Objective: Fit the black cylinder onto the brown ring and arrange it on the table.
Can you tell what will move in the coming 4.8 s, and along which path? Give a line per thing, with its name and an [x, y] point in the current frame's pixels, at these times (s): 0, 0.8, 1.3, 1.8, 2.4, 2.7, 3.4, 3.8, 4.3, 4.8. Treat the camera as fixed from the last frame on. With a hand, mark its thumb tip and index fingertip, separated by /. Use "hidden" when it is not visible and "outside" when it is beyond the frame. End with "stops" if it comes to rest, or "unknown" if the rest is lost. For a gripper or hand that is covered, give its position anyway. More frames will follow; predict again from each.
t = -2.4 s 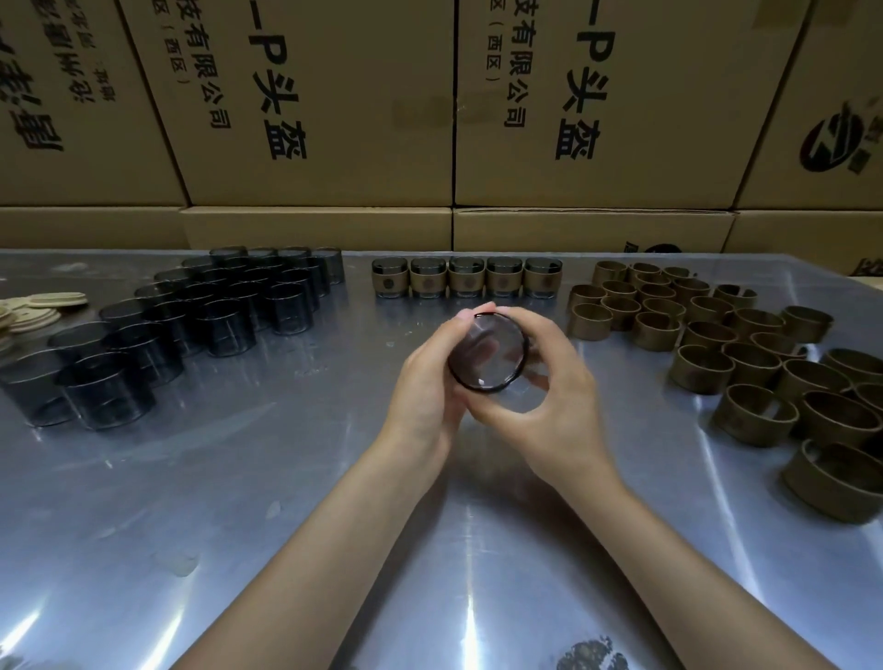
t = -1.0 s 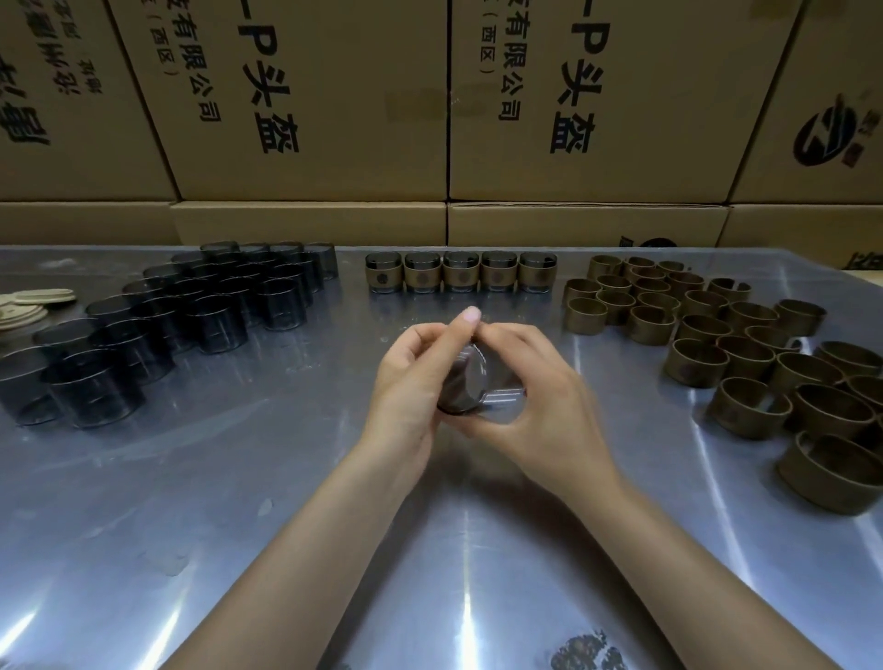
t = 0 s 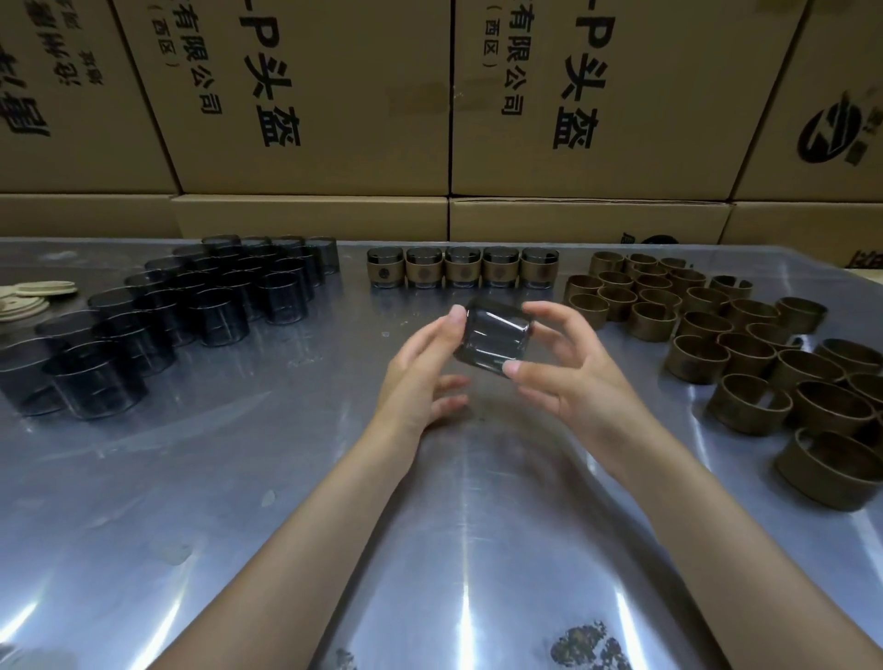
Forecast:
smoky black glass cylinder: [493, 337] [494, 339] [499, 356] [503, 345] [496, 383] stops
brown ring sleeve: [589, 309] [589, 309] [589, 309] [589, 309] [589, 309] [589, 309] [570, 327] [518, 356] [505, 342] [500, 341]
left hand: [480, 304]/[474, 313] [493, 332]/[491, 331] [499, 383]/[492, 312] [516, 360]/[495, 330] [498, 349]/[473, 324] [444, 318]/[461, 327] [464, 325]/[483, 333] [512, 346]/[521, 333] [489, 339]/[500, 320] [492, 342]/[497, 345]
right hand: [501, 367]/[518, 308] [510, 355]/[521, 314] [517, 327]/[491, 345] [479, 376]/[517, 330] [542, 368]/[557, 330] [592, 323]/[606, 291] [547, 305]/[557, 330] [487, 362]/[497, 363] [522, 352]/[495, 328] [508, 341]/[499, 329]

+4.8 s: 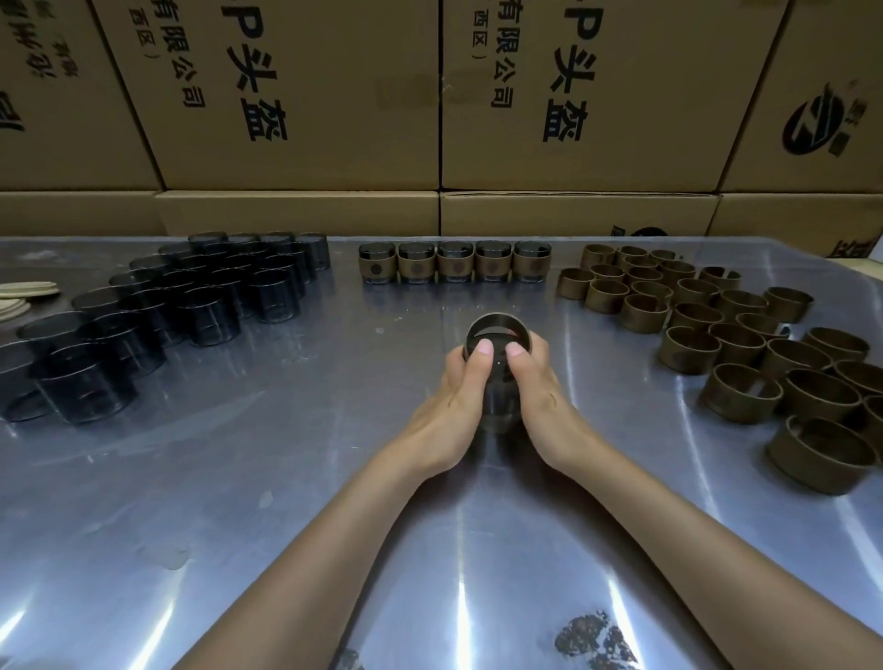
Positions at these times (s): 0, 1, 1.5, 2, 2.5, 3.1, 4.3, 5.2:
smoky black glass cylinder: [498, 384] [515, 353] [495, 348] [513, 343] [513, 402] [522, 398] [376, 279] [373, 277]
brown ring sleeve: [497, 336] [518, 332] [496, 334] [513, 347] [513, 392] [522, 386] [376, 282] [373, 281]
left hand: [489, 338]/[493, 339] [482, 319]/[495, 329] [486, 331]/[482, 316] [489, 341]/[533, 342] [466, 296]/[469, 382] [481, 294]/[474, 378] [389, 292]/[358, 261] [382, 287]/[344, 259]
right hand: [504, 336]/[495, 324] [544, 317]/[551, 280] [521, 331]/[484, 337] [569, 335]/[493, 339] [551, 299]/[539, 372] [589, 289]/[542, 378] [517, 353]/[513, 344] [524, 355]/[521, 336]

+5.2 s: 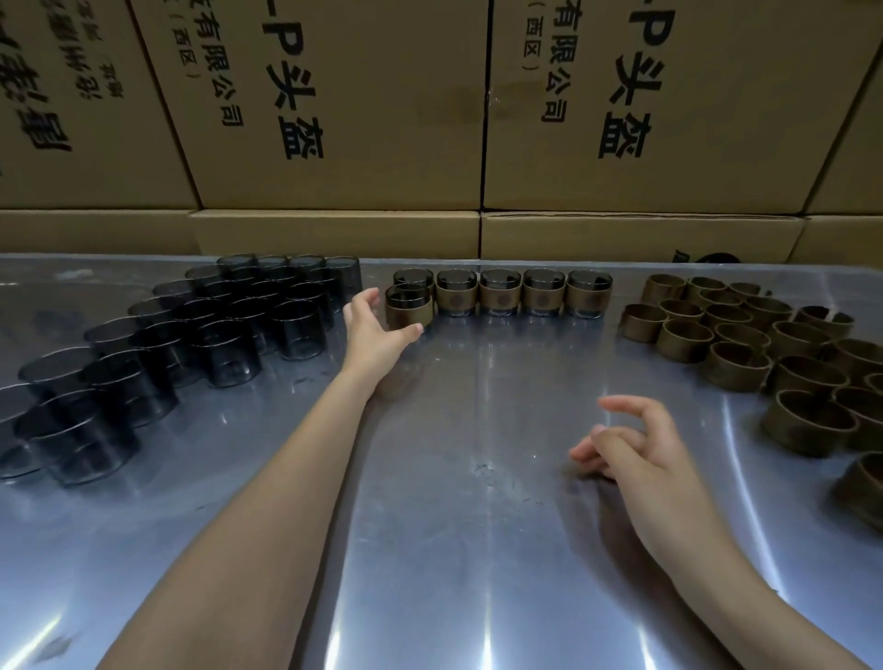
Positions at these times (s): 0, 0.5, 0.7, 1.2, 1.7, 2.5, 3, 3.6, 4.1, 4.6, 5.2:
smoky black glass cylinder: [79, 437] [79, 437] [79, 437] [364, 397] [579, 454] [562, 430] [559, 444] [568, 434] [574, 428] [559, 431] [557, 446]
left hand: [418, 323]/[376, 289] [326, 404]/[330, 375] [190, 430]/[139, 381] [386, 413]/[387, 357] [575, 523]/[605, 414] [617, 443]/[562, 390] [516, 369]/[554, 382] [616, 462]/[556, 389] [516, 384]/[590, 425] [508, 372]/[561, 395] [615, 450]/[582, 416]
right hand: [594, 425]/[593, 402] [589, 436]/[566, 442] [590, 432]/[566, 440] [589, 430]/[567, 436] [525, 479]/[542, 421] [533, 478]/[548, 395] [506, 482]/[540, 392] [523, 484]/[550, 409] [512, 456]/[572, 397] [503, 469]/[548, 379] [519, 482]/[537, 393]

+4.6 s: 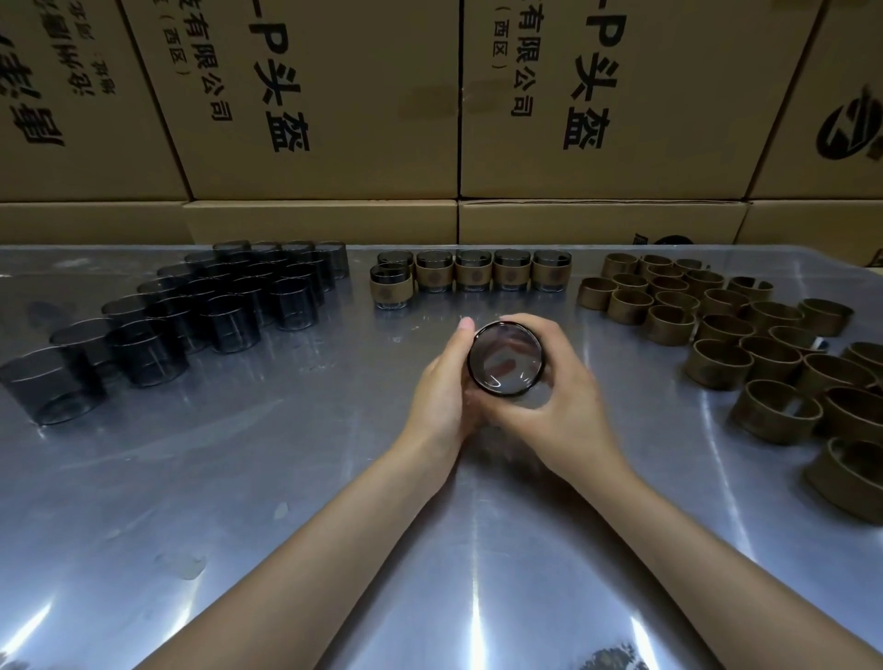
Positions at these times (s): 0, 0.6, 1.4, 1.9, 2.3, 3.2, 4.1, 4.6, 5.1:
smoky black glass cylinder: [506, 359] [504, 370] [503, 368] [513, 364] [506, 366] [509, 360] [507, 356] [519, 368] [518, 382]
left hand: [470, 321]/[513, 340] [546, 369]/[528, 353] [489, 324]/[508, 349] [492, 327]/[512, 348] [469, 356]/[490, 332] [498, 400]/[492, 319] [512, 374]/[489, 325] [505, 378]/[490, 333] [514, 397]/[503, 348]
right hand: [465, 392]/[498, 321] [480, 406]/[490, 332] [469, 418]/[482, 340] [468, 402]/[493, 322] [468, 409]/[492, 319] [530, 348]/[510, 335] [515, 365]/[525, 330] [490, 402]/[534, 326] [495, 409]/[517, 336]

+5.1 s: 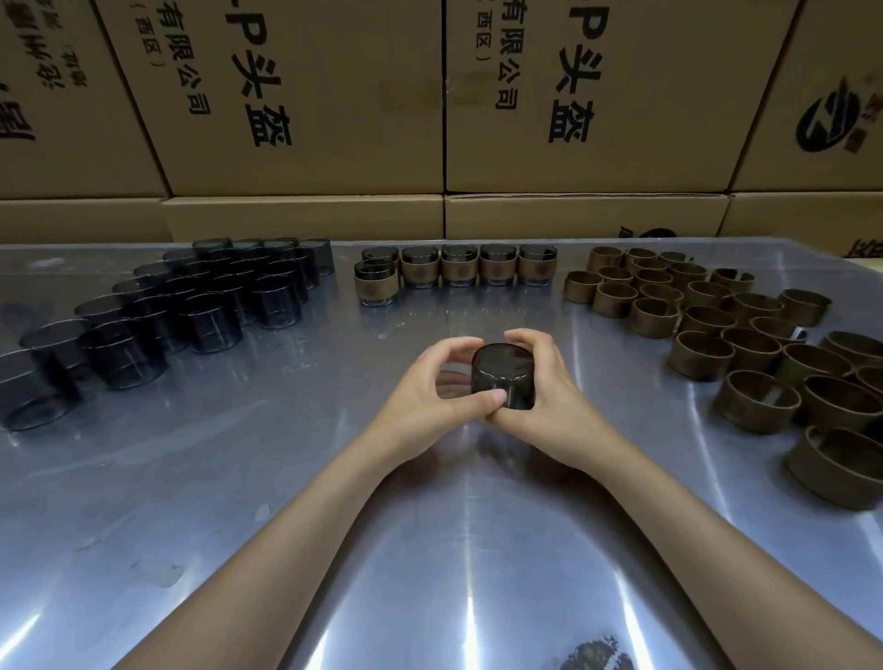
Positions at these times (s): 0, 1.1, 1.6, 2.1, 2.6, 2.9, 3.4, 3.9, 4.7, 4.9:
smoky black glass cylinder: [502, 377] [503, 387] [503, 387] [503, 387] [503, 387] [503, 387] [505, 384] [515, 363] stops
brown ring sleeve: [654, 316] [610, 319] [561, 325] [538, 325] [498, 335] [509, 342] [504, 349] [514, 324] stops
left hand: [499, 393]/[488, 343] [479, 355]/[483, 338] [480, 359]/[483, 339] [534, 363]/[531, 338] [474, 332]/[500, 337] [492, 343]/[515, 331] [508, 353]/[516, 345] [493, 320]/[510, 328] [483, 314]/[506, 325] [482, 318]/[504, 328]
right hand: [480, 405]/[501, 331] [577, 322]/[577, 301] [547, 307]/[553, 300] [580, 301]/[541, 321] [534, 322]/[507, 346] [534, 327]/[510, 359] [534, 330]/[509, 337] [538, 321]/[508, 318] [548, 315]/[521, 304] [551, 311]/[520, 309]

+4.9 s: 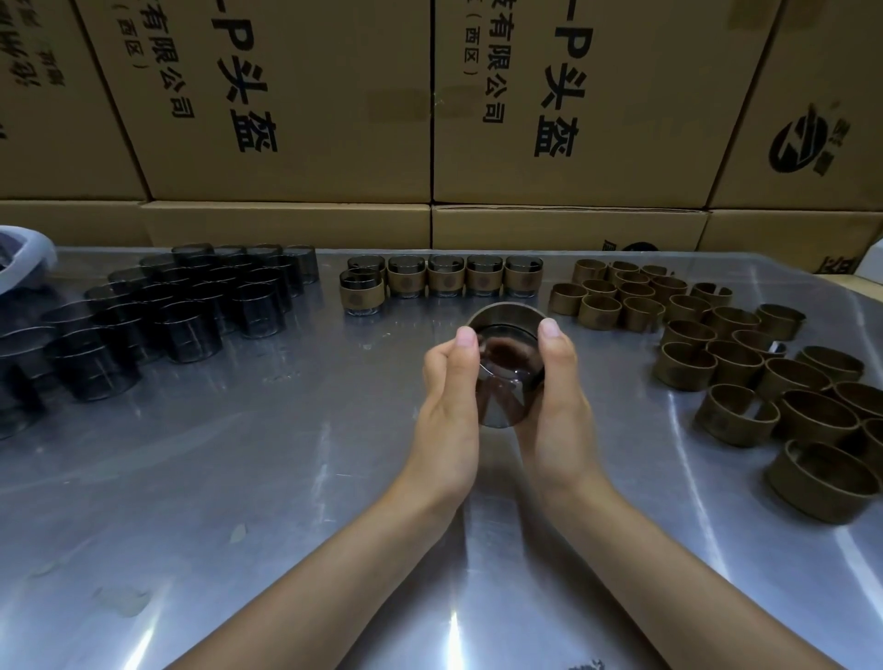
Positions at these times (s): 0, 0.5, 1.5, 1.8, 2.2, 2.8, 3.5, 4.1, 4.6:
smoky black glass cylinder: [506, 378] [481, 356] [494, 417] [494, 429] [497, 433] [499, 413] [433, 308] [411, 293] [404, 290]
brown ring sleeve: [506, 340] [483, 345] [494, 397] [494, 410] [497, 420] [497, 409] [434, 311] [414, 295] [404, 294]
left hand: [469, 331]/[491, 341] [464, 323]/[457, 311] [447, 311]/[461, 393] [457, 320]/[460, 402] [468, 337]/[494, 414] [531, 408]/[496, 404] [440, 326]/[429, 307] [411, 296]/[408, 277] [441, 374]/[447, 351]
right hand: [539, 325]/[507, 322] [512, 330]/[462, 352] [503, 321]/[514, 384] [511, 329]/[503, 398] [528, 317]/[521, 413] [539, 326]/[516, 403] [513, 353]/[507, 360] [511, 366]/[501, 369] [513, 369]/[501, 368]

